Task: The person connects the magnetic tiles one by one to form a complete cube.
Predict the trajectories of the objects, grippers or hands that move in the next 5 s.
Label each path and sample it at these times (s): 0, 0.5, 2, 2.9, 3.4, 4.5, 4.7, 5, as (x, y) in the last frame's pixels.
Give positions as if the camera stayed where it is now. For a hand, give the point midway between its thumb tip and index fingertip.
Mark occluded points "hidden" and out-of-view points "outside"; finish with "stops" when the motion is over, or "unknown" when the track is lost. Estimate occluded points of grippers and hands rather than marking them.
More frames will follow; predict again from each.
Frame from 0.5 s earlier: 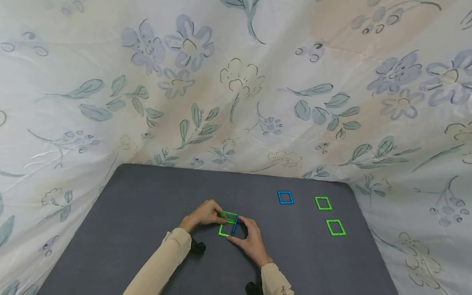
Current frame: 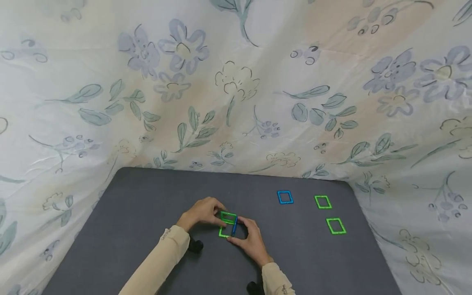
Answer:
green square magnetic tile: (229, 217) (228, 219) (226, 226) stops
blue square magnetic tile: (285, 197) (285, 197) (285, 197) (285, 197) (285, 198) (283, 192) (278, 189) (263, 202)
left hand: (229, 222) (238, 219) (233, 216) stops
right hand: (233, 229) (233, 228) (271, 220) (292, 201) (289, 201) (283, 195) (278, 190) (264, 205)

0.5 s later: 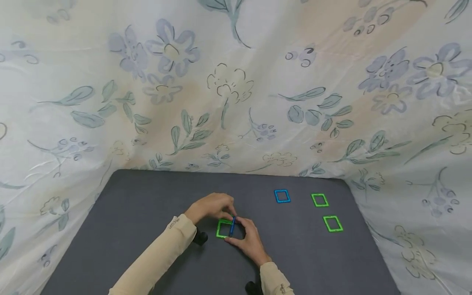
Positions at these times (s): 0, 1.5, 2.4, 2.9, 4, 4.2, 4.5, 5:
green square magnetic tile: (224, 230) (231, 231) stops
green square magnetic tile: (226, 220) (223, 228) (225, 230) stops
blue square magnetic tile: (282, 196) (282, 196) (282, 196) (282, 198) (280, 193) (275, 190) (260, 204) (245, 225)
right hand: (231, 229) (268, 221) (289, 200) (286, 201) (280, 194) (275, 190) (261, 206) (247, 226)

